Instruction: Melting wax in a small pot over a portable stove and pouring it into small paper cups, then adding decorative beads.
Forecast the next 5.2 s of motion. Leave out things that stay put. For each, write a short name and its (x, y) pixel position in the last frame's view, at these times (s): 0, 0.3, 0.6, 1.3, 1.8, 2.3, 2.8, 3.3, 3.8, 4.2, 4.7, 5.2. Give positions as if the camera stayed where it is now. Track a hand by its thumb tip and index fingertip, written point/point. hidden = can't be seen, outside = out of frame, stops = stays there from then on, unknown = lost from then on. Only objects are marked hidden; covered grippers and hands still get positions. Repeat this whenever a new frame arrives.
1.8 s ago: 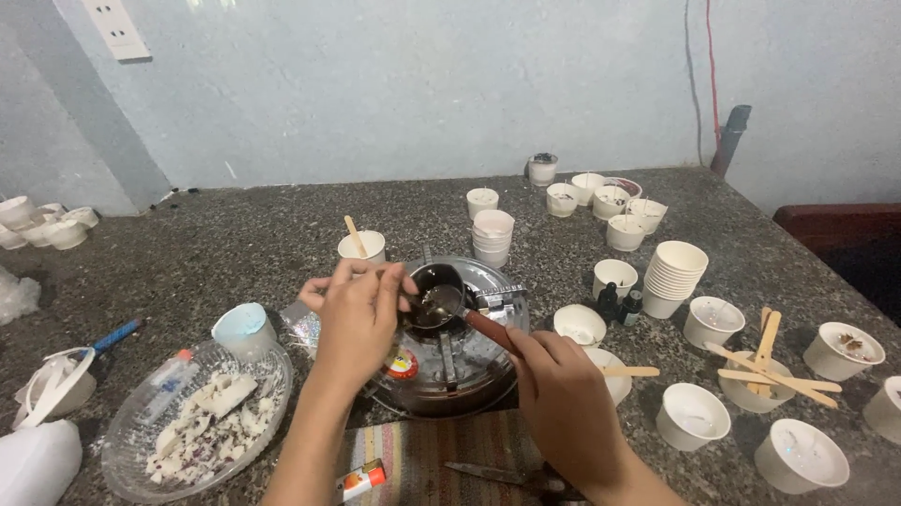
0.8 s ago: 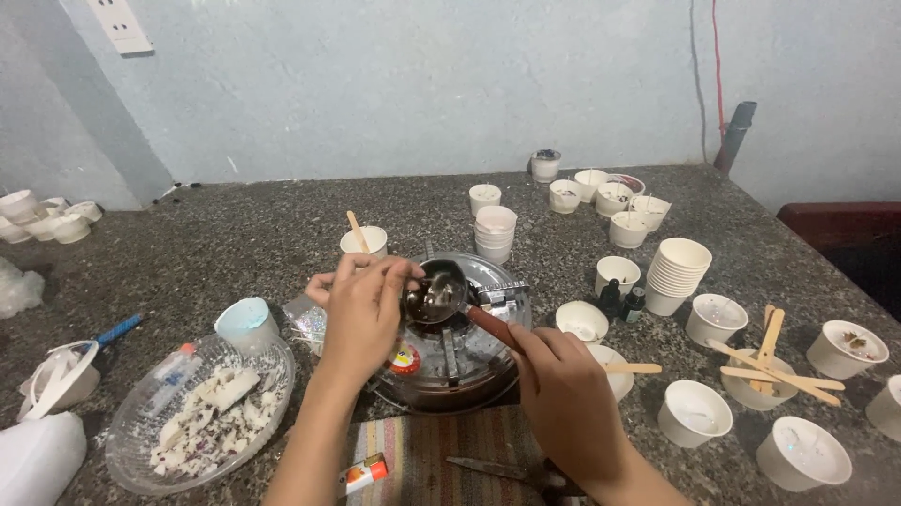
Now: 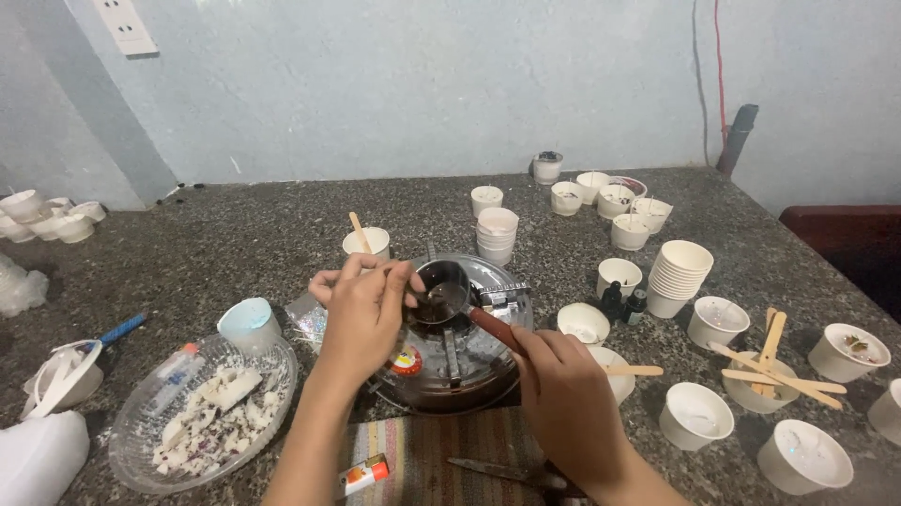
small metal pot with wooden handle: (448, 299) (446, 299) (447, 299) (447, 299) (448, 300) (448, 300) (447, 300) (446, 299) (451, 298) (454, 300) (449, 281) (430, 299)
metal spoon: (420, 294) (412, 284) (416, 282) (411, 292) (413, 297) (414, 292) (409, 290) (406, 281) (406, 282) (406, 280) (407, 269) (385, 280)
left hand: (406, 264)/(425, 290) (398, 267)/(414, 275) (399, 264)/(419, 276) (396, 263)/(418, 285) (399, 264)/(419, 291) (400, 263)/(420, 286) (401, 264)/(417, 287) (398, 264)/(415, 273) (393, 258)/(415, 271) (395, 261)/(410, 265) (387, 259)/(406, 258) (366, 258)/(385, 273)
right hand: (517, 353)/(512, 327) (517, 354)/(512, 326) (517, 355)/(512, 328) (517, 355)/(511, 327) (519, 356)/(513, 328) (518, 357)/(514, 328) (518, 355)/(514, 328) (518, 355)/(513, 327) (515, 355)/(514, 329) (494, 355)/(518, 385) (509, 344)/(494, 350) (495, 357)/(478, 355)

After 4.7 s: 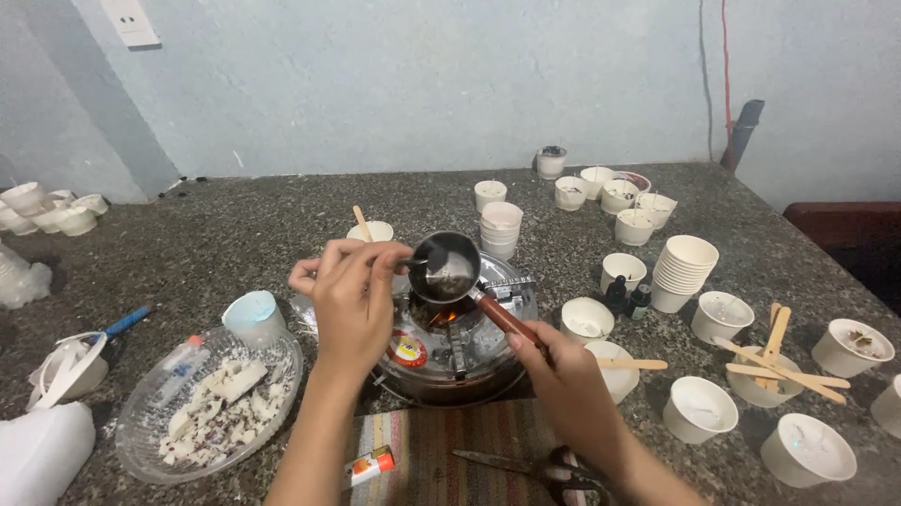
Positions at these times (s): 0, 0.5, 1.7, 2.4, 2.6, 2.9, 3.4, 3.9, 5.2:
small metal pot with wooden handle: (455, 275) (436, 294) (422, 314) stops
metal spoon: (414, 263) (392, 274) (403, 291) (386, 297) (399, 285) (384, 297) (386, 292) (394, 283) (383, 289)
left hand: (394, 253)/(412, 252) (373, 252)/(391, 267) (398, 265)/(412, 286) (383, 256)/(390, 284) (390, 261)/(402, 272) (386, 258)/(390, 278) (389, 261)/(392, 268) (394, 262)/(398, 268) (379, 254)/(390, 274)
right hand: (514, 339)/(499, 345) (500, 352)/(484, 350) (485, 362)/(469, 367) (484, 362)/(471, 371) (485, 362)/(474, 373) (484, 363)/(471, 368) (487, 360)/(473, 364) (487, 359)/(474, 365) (490, 357)/(478, 373)

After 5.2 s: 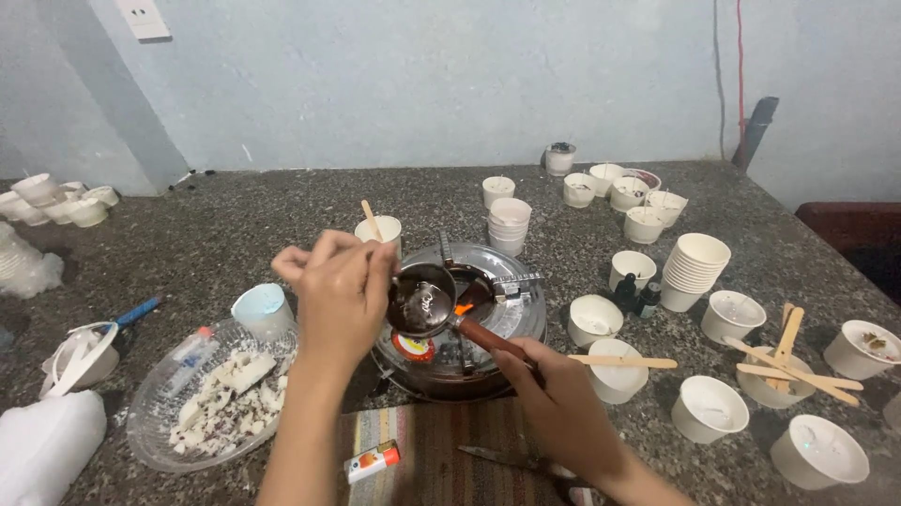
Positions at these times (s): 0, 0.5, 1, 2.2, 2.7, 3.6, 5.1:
small metal pot with wooden handle: (432, 306) (433, 305) (438, 297) (464, 284) (463, 287) (460, 283) (427, 318)
metal spoon: (394, 282) (406, 276) (419, 278) (436, 286) (440, 287) (436, 287) (394, 300)
left hand: (391, 248)/(400, 268) (401, 254)/(410, 264) (405, 255)/(419, 263) (422, 260)/(442, 286) (431, 262)/(447, 284) (425, 263)/(444, 280) (396, 253)/(402, 292)
right hand: (500, 353)/(488, 368) (501, 352)/(491, 367) (507, 349)/(489, 354) (525, 336)/(507, 335) (523, 338)/(507, 335) (524, 336)/(507, 337) (500, 352)/(483, 364)

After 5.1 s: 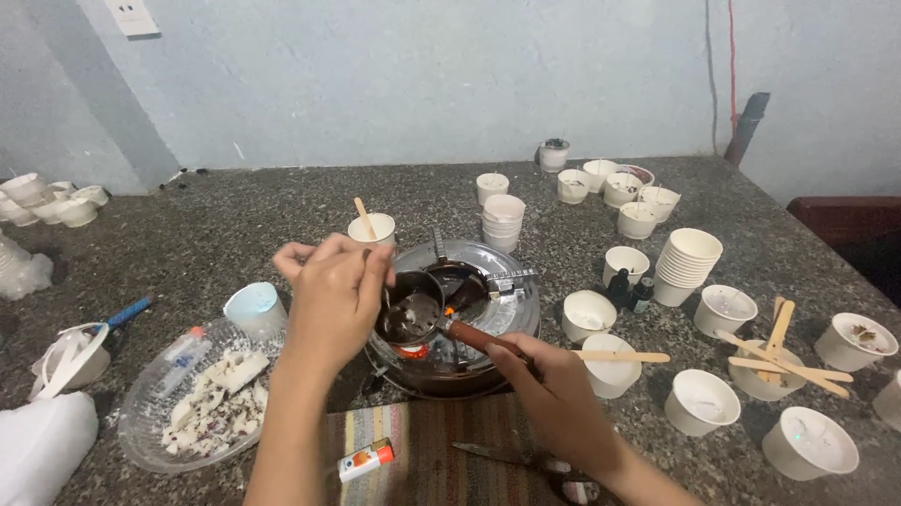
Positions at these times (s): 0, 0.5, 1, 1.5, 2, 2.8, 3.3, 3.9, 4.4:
small metal pot with wooden handle: (421, 315) (422, 313) (433, 291) (459, 278) (462, 277) stops
metal spoon: (387, 297) (393, 288) (390, 268) (398, 268) (409, 253) (415, 254) (409, 270) (412, 253) (420, 270)
left hand: (389, 250)/(395, 289) (389, 250)/(400, 278) (375, 245)/(393, 263) (378, 237)/(398, 251) (381, 234)/(406, 245) (371, 229)/(398, 240) (380, 238)/(406, 259) (382, 235)/(405, 247) (380, 236)/(411, 256)
right hand: (494, 348)/(478, 360) (495, 348)/(476, 354) (507, 338)/(487, 331) (524, 331)/(510, 324) (526, 330)/(511, 325) (525, 332)/(514, 328) (527, 333)/(518, 322) stops

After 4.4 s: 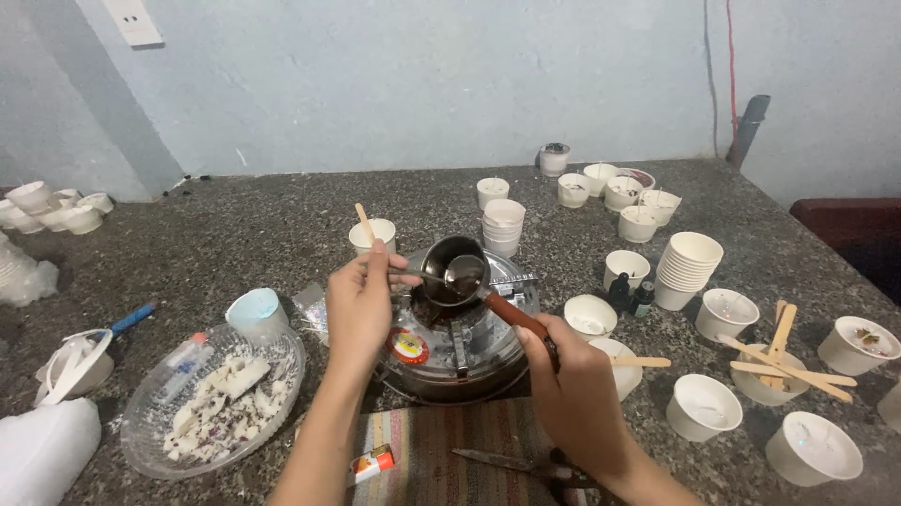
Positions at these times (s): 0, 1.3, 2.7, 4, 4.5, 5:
metal spoon: (418, 274) (413, 256) (416, 268) stops
left hand: (378, 241)/(410, 261) (366, 236)/(397, 247) (402, 253)/(415, 269) (381, 241)/(410, 264) (400, 253)/(418, 262) (376, 244)/(405, 257)

